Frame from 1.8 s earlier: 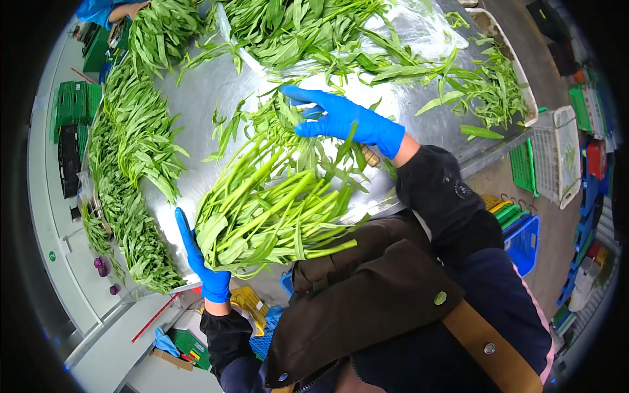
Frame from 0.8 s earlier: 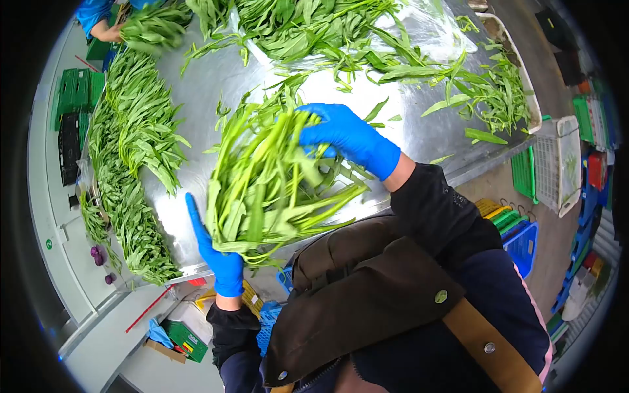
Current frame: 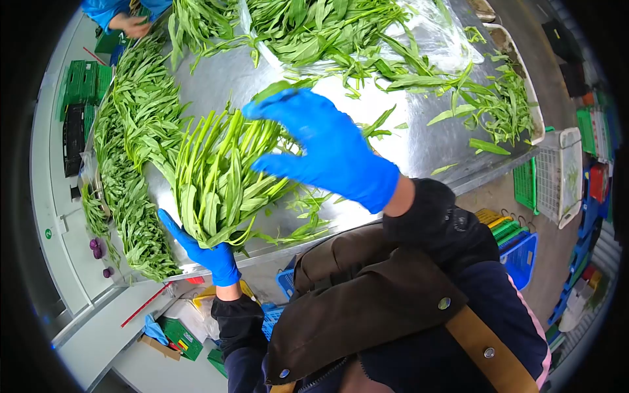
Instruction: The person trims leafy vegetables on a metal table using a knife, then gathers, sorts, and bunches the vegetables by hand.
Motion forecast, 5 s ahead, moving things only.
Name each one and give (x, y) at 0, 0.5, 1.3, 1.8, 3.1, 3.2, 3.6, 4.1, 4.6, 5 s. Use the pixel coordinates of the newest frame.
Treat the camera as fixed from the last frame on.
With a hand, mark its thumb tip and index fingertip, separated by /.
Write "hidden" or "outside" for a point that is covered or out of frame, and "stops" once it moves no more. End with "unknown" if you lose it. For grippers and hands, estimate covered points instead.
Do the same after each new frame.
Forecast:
bunch of water spinach: (224, 182) (227, 183) (262, 191) (242, 195) (237, 193) (238, 191) (239, 204) (230, 199) (227, 213) (240, 211)
left hand: (215, 214)/(162, 212) (221, 212)/(166, 208) (234, 220)/(192, 194) (218, 222)/(191, 200) (210, 224)/(186, 199) (214, 221)/(186, 196) (212, 235)/(196, 216) (225, 241)/(205, 223) (226, 251)/(212, 234) (234, 250)/(217, 227)
right hand: (267, 161)/(269, 122) (279, 189)/(261, 140) (321, 154)/(309, 149) (340, 128)/(329, 104) (323, 129)/(325, 98) (301, 144)/(303, 121) (339, 103)/(327, 107) (274, 198)/(261, 188) (333, 156)/(329, 128) (300, 215)/(292, 206)

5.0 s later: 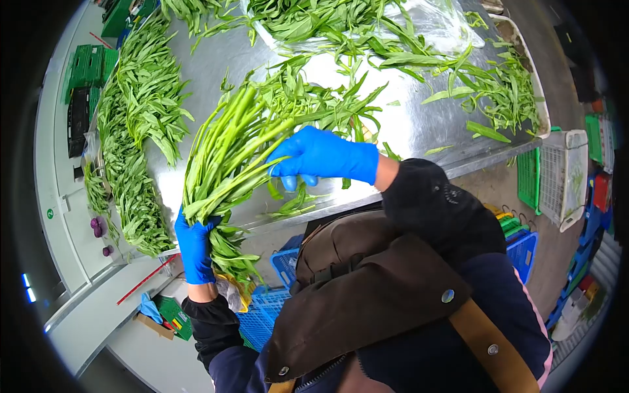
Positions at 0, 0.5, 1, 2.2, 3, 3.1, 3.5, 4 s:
bunch of water spinach: (221, 177) (212, 190) (231, 192) (236, 197) (226, 192) (223, 194) (231, 187) (215, 183)
left hand: (216, 218)/(202, 194) (211, 235)/(210, 221) (225, 243)/(236, 235) (226, 253)/(240, 243) (219, 249)/(234, 238) (217, 254)/(231, 239) (220, 250)/(231, 246) (216, 235)/(227, 226)
right hand: (274, 179)/(270, 172) (340, 96)/(330, 79) (241, 117)/(247, 60) (309, 91)/(300, 66) (289, 112)/(302, 119) (302, 85)/(306, 91) (284, 142)/(280, 138) (301, 113)/(302, 129)

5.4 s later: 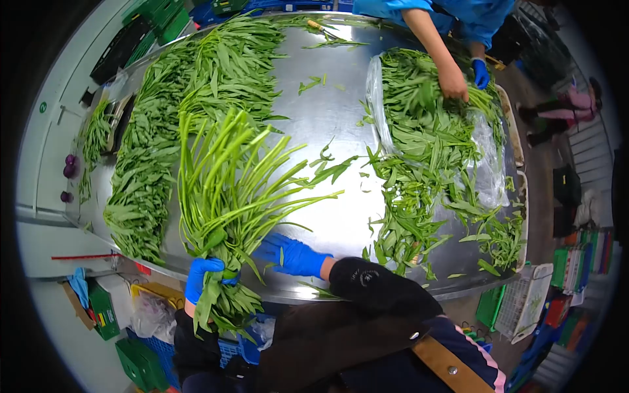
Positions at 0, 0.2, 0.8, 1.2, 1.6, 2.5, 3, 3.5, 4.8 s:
bunch of water spinach: (224, 211) (246, 199) (278, 216) (283, 216) (277, 216) (264, 217) (255, 233) (273, 205) (283, 205)
left hand: (215, 270)/(224, 255) (228, 250)/(228, 229) (252, 224)/(255, 185) (262, 239)/(261, 202) unknown
right hand: (276, 261)/(262, 242) (322, 182)/(324, 161) (362, 199)/(361, 182) (340, 262)/(320, 247) (340, 269)/(333, 265) (286, 169)/(282, 153) (286, 235)/(299, 237) (306, 234)/(307, 221) (309, 224)/(308, 196)

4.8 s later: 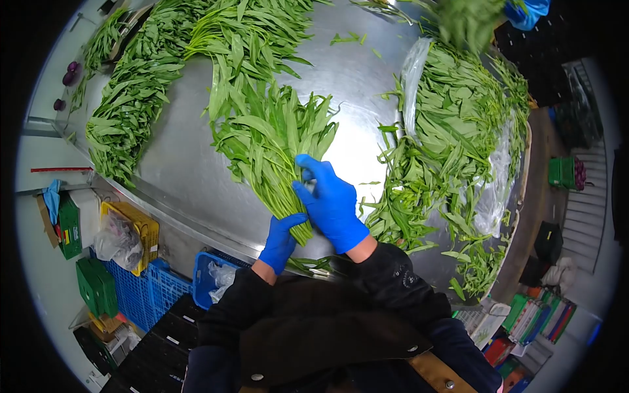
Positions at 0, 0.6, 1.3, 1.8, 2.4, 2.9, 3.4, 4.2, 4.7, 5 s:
bunch of water spinach: (277, 157) (279, 155) (282, 150) (281, 151) (274, 153) (284, 154) (286, 155) (286, 157) (288, 175) (288, 176)
left hand: (302, 216)/(300, 199) (302, 218)/(303, 199) (303, 219)/(304, 204) (302, 219)/(303, 201) (302, 220)/(303, 199) (302, 220)/(301, 199) (302, 219)/(302, 200) (299, 217)/(301, 200) (274, 226)/(279, 215) (289, 226)/(285, 212)
right hand: (300, 187)/(308, 155) (309, 182)/(316, 155) (301, 181)/(301, 171) (290, 175)/(294, 174) (353, 185)/(351, 182) (300, 187)/(308, 187) (305, 184)/(306, 177) (335, 188)/(335, 187) (299, 233)/(296, 215) (291, 237)/(294, 210)

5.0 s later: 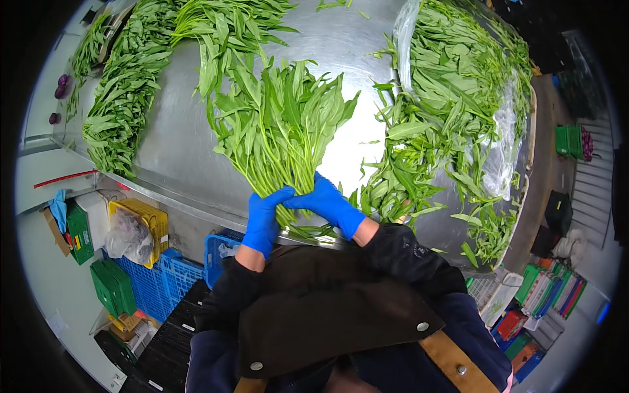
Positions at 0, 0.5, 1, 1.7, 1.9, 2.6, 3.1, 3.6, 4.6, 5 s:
bunch of water spinach: (280, 138) (281, 140) (276, 136) (266, 85) (270, 123) (282, 119) (278, 116) (278, 114) (282, 119) (282, 119)
left hand: (285, 191)/(282, 178) (284, 190)/(280, 174) (255, 193)/(254, 173) (208, 164)/(214, 152) (282, 174)/(294, 167) (285, 171)/(304, 158) (286, 171)/(304, 156) (295, 173)/(308, 162) (305, 180)/(308, 162) (310, 179)/(311, 163)
right hand: (288, 201)/(290, 174) (295, 196)/(296, 179) (318, 177)/(313, 160) (351, 108)/(331, 104) (290, 166)/(286, 172) (317, 156)/(330, 141) (298, 146)/(309, 127) (298, 181)/(293, 167) (310, 160)/(318, 154) (311, 155)/(320, 155)

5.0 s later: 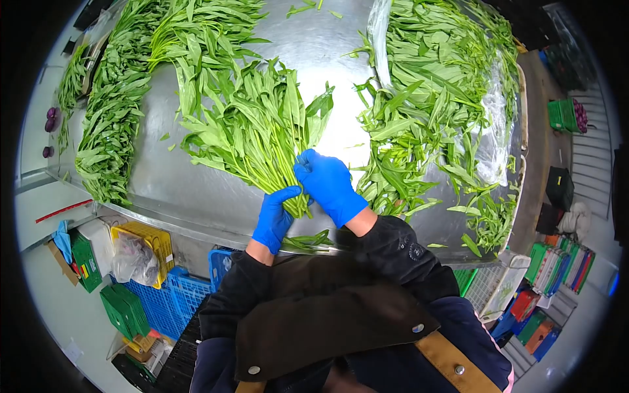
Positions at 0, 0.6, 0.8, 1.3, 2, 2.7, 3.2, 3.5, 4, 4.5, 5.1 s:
bunch of water spinach: (260, 136) (261, 136) (259, 134) (241, 146) (264, 160) (221, 178) (187, 28) (192, 35) stops
wooden-handled knife: (396, 217) (396, 217) (396, 217) (396, 217) (396, 217) (396, 217) (396, 217) (396, 217) (396, 217) (396, 217) (454, 238)
pile of loose leaf trimmings: (395, 185) (395, 185) (395, 185) (395, 185) (395, 185) (395, 185) (395, 185) (395, 185) (395, 185) (395, 185) (441, 210)
left hand: (296, 191)/(296, 174) (285, 187)/(295, 176) (284, 188)/(293, 180) (264, 199)/(266, 176) (216, 212)/(217, 210) (164, 220)/(178, 195) (167, 200)/(152, 187) (164, 199)/(151, 189) (179, 201)/(167, 192) (311, 127)/(299, 106) (426, 223)/(440, 199)
right hand: (293, 169)/(303, 167) (297, 185)/(296, 174) (297, 202)/(288, 192) (369, 162)/(355, 156) (266, 256)/(249, 239) (187, 203)/(145, 184) (156, 59)/(142, 35) (169, 151)/(156, 142) (332, 258)/(322, 252) (413, 226)/(426, 212) (456, 240)/(452, 233)

